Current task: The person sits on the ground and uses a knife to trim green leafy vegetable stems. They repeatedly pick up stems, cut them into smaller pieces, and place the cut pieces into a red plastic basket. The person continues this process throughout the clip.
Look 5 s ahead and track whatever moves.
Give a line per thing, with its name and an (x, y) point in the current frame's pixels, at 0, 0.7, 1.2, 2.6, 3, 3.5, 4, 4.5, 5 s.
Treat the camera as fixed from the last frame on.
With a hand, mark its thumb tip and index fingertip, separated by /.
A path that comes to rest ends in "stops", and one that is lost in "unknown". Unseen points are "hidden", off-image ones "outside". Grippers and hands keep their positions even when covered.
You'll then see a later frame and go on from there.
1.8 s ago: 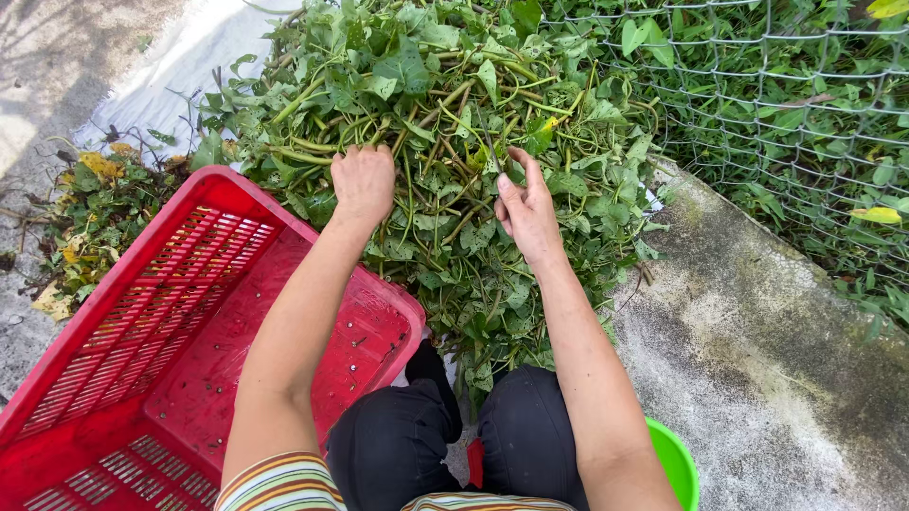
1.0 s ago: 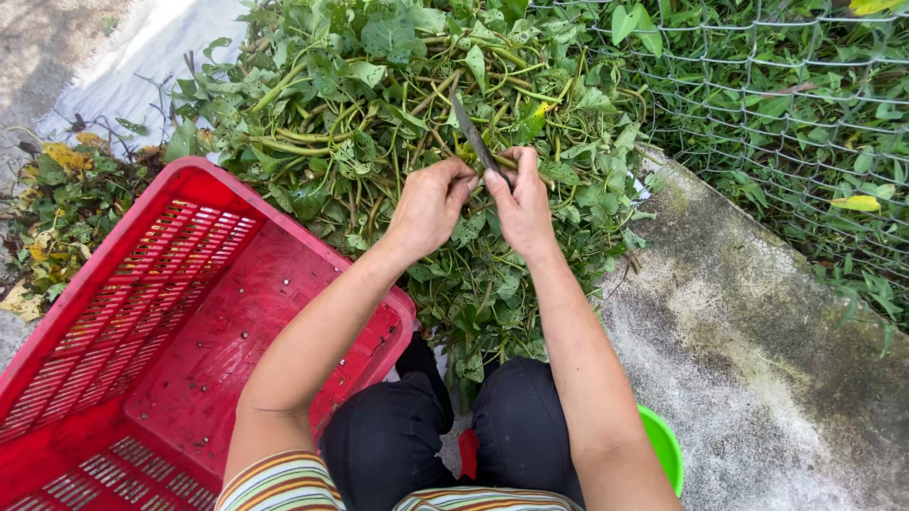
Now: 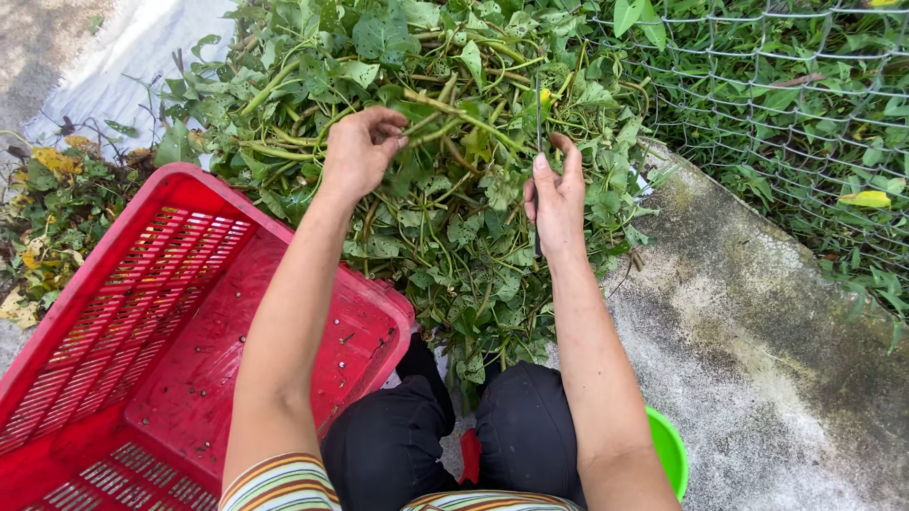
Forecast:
black-handled knife: (538, 163) (534, 156) (528, 156) (561, 158) (605, 164) (524, 166) (515, 183) (528, 135) (477, 128)
thick green vine stem: (452, 114) (468, 125) (454, 127) hidden hidden hidden hidden hidden hidden
curved leafy vine stem: hidden hidden hidden hidden (508, 162) (480, 156) (483, 146) (493, 124) (446, 29)
left hand: (403, 141)/(405, 124) (455, 152)/(450, 140) (427, 164)/(441, 147) (466, 202)/(469, 181) (498, 223)/(498, 209) (460, 173)/(469, 164) (472, 166)/(473, 168) (480, 197)/(474, 181) (458, 91)/(453, 74)
right hand: (539, 153)/(546, 134) (532, 163)/(531, 151) (526, 159)/(528, 135) (575, 159)/(566, 132) (610, 162)/(611, 141) (524, 182)/(528, 144) (490, 199)/(499, 185) (504, 137)/(493, 153) (469, 88)/(467, 49)

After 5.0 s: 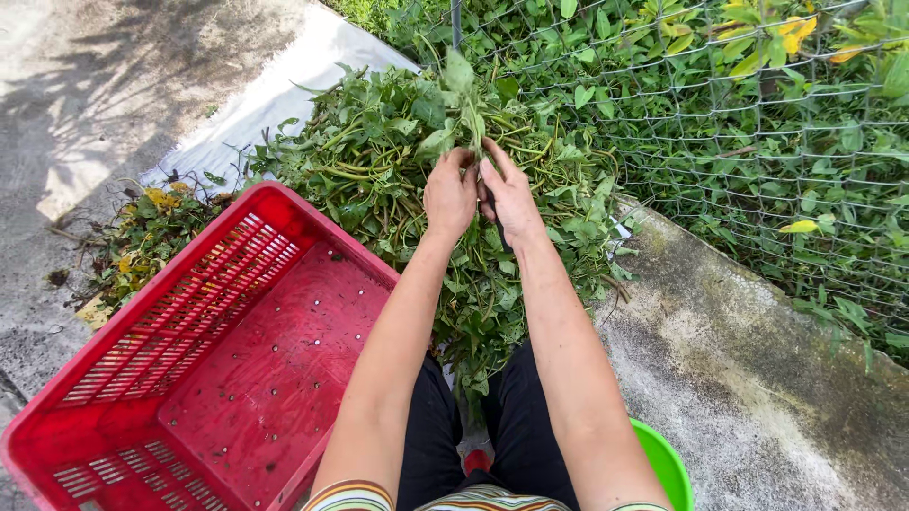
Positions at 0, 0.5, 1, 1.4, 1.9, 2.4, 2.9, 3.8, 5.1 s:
black-handled knife: (487, 192) (472, 188) (492, 211) (462, 200) (485, 188) (487, 178) (476, 182) (447, 195) (609, 263)
curved leafy vine stem: (466, 125) (443, 169) (459, 174) (456, 170) (471, 158) (471, 187) (469, 193) (451, 197) hidden
left hand: (473, 166)/(470, 155) (469, 198)/(466, 193) (451, 184)/(458, 184) (445, 184)/(453, 180) (443, 193)/(454, 193) (465, 198)/(472, 202) (460, 206)/(461, 207) (434, 209)/(440, 209) (531, 285)/(527, 277)
right hand: (481, 161)/(480, 138) (470, 195)/(467, 169) (483, 200)/(489, 171) (465, 207)/(472, 197) (485, 184)/(492, 155) (486, 179)/(485, 158) (474, 180)/(475, 163) (448, 196)/(459, 194) (618, 248)/(600, 251)

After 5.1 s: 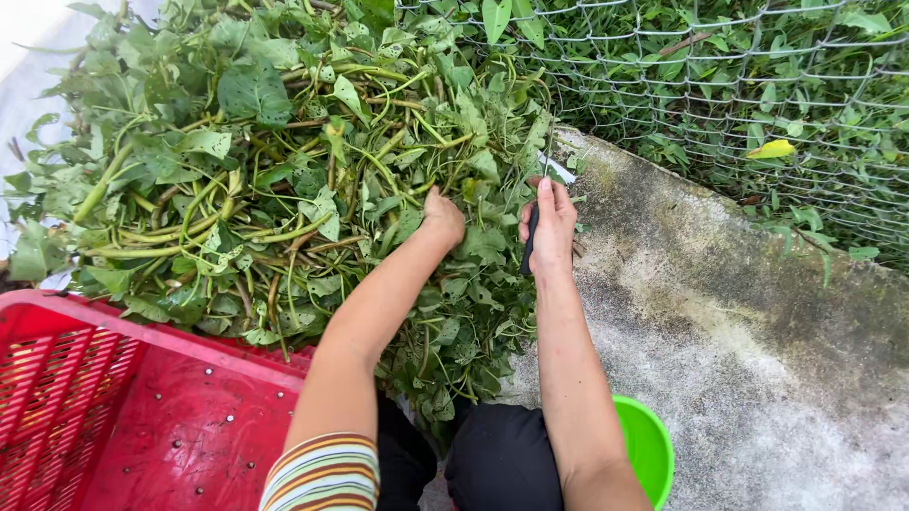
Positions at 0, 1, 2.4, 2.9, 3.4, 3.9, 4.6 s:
black-handled knife: (540, 196) (469, 172) (390, 189) (366, 191) (340, 130) (331, 181) (367, 188)
thin leafy vine stem: hidden (297, 116) (385, 169) (348, 168) (339, 158) (333, 189) (344, 188)
left hand: (458, 225)/(451, 214) (279, 129)/(261, 92) (373, 191)/(372, 176) (329, 174)/(327, 162) (318, 185)/(312, 178) (322, 180)/(317, 178) (335, 168)/(331, 163)
right hand: (548, 177)/(528, 182) (471, 157)/(458, 159) (394, 200)/(386, 176) (359, 190)/(335, 171) (338, 140)/(334, 123) (345, 194)/(331, 175) (364, 184)/(342, 171)

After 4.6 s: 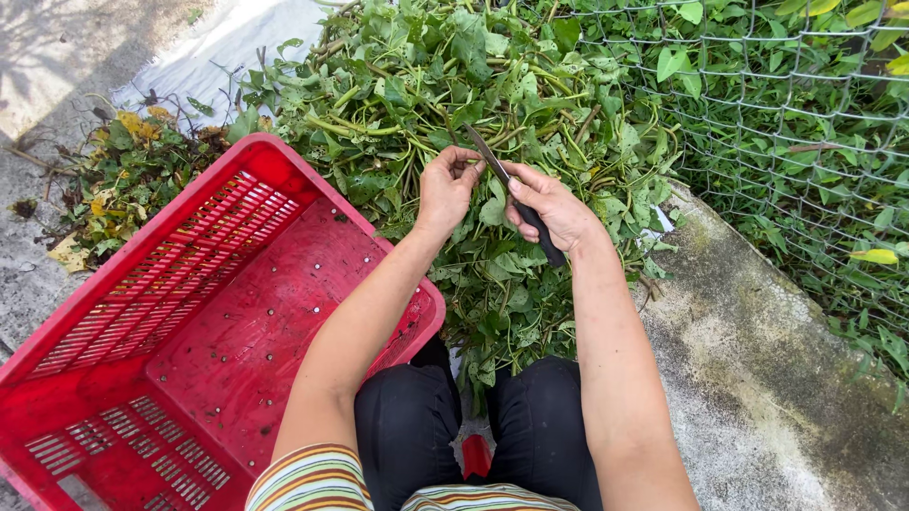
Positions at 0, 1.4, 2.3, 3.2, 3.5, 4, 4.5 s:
black-handled knife: (510, 187) (537, 151) (533, 170) (536, 154) (533, 159) (488, 194) (538, 158)
short leafy vine sprig: hidden hidden hidden hidden (493, 208) (492, 188) hidden
left hand: (482, 165)/(480, 160) (475, 167)/(472, 164) (464, 157)/(463, 151) (439, 245)/(437, 248) (461, 214)/(461, 206) (471, 181)/(475, 176) (471, 255)/(493, 248)
right hand: (512, 182)/(494, 167) (533, 154)/(529, 140) (536, 164)/(535, 148) (534, 157)/(567, 131) (531, 161)/(526, 144) (495, 203)/(491, 190) (537, 165)/(552, 139)

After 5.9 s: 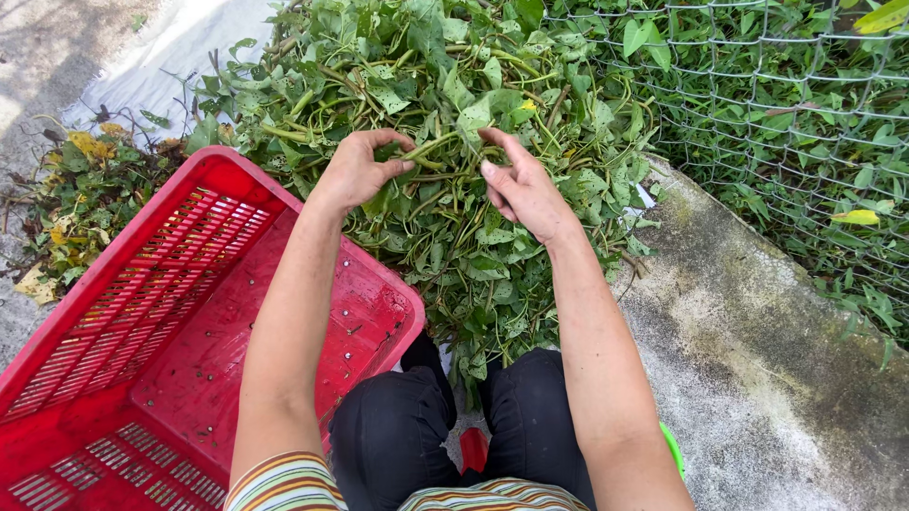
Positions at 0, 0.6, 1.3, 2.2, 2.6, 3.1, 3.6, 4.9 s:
black-handled knife: (487, 165) (508, 137) (561, 135) (513, 139) (520, 147) (491, 149) (484, 181) (530, 149)
green stem with pale leaves: (447, 138) (475, 152) hidden hidden hidden hidden hidden hidden
left hand: (413, 169)/(410, 149) (434, 174)/(429, 164) (505, 174)/(511, 168) (446, 145)/(447, 132) (460, 231)/(458, 234) (459, 215)/(451, 186) (455, 176)/(460, 171) (411, 156)/(411, 141)
right hand: (479, 164)/(477, 131) (503, 135)/(499, 147) (562, 127)/(549, 120) (508, 143)/(516, 128) (518, 146)/(545, 120) (493, 156)/(490, 134) (476, 178)/(462, 162) (529, 134)/(525, 112)

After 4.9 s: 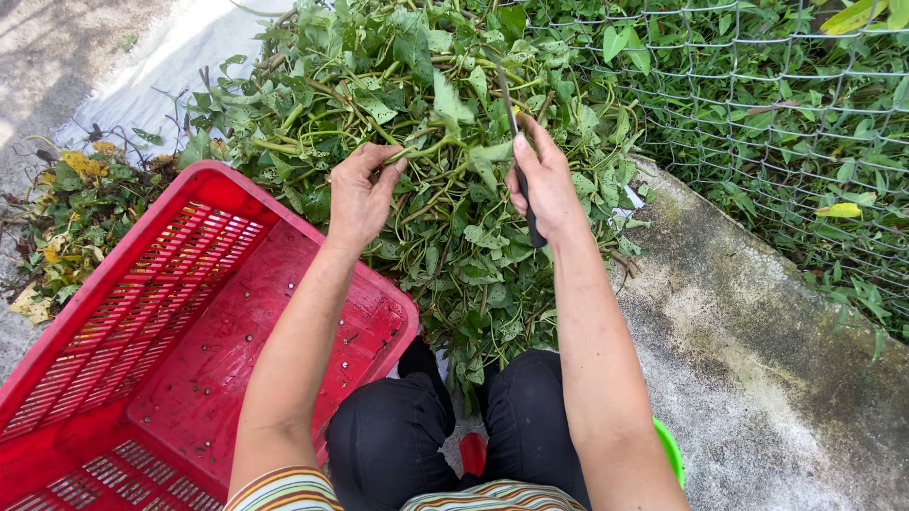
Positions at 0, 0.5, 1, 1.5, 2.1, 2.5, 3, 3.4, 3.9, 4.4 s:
black-handled knife: (517, 153) (475, 186) (511, 156) (504, 154) (492, 154) (500, 159) (502, 153) (514, 153) (468, 178) (467, 184)
forked leafy vine stem: (443, 139) (442, 167) hidden hidden hidden hidden hidden hidden hidden hidden
vine stem with broad leaves: hidden hidden hidden hidden hidden hidden (407, 128) (457, 179) (449, 159) (454, 166)
left hand: (401, 164)/(400, 149) (402, 175)/(404, 158) (389, 186)/(386, 156) (405, 189)/(411, 183) (392, 158)/(400, 126) (461, 221)/(479, 203) (382, 146)/(388, 107) (474, 247)/(490, 219) (433, 174)/(433, 162) (434, 171)/(443, 164)
right hand: (515, 139)/(511, 118) (472, 184)/(463, 179) (510, 157)/(545, 129) (501, 157)/(522, 132) (490, 154)/(506, 124) (496, 162)/(505, 138) (501, 159)/(512, 136) (511, 160)/(520, 140) (471, 191)/(479, 149) (475, 195)/(480, 172)

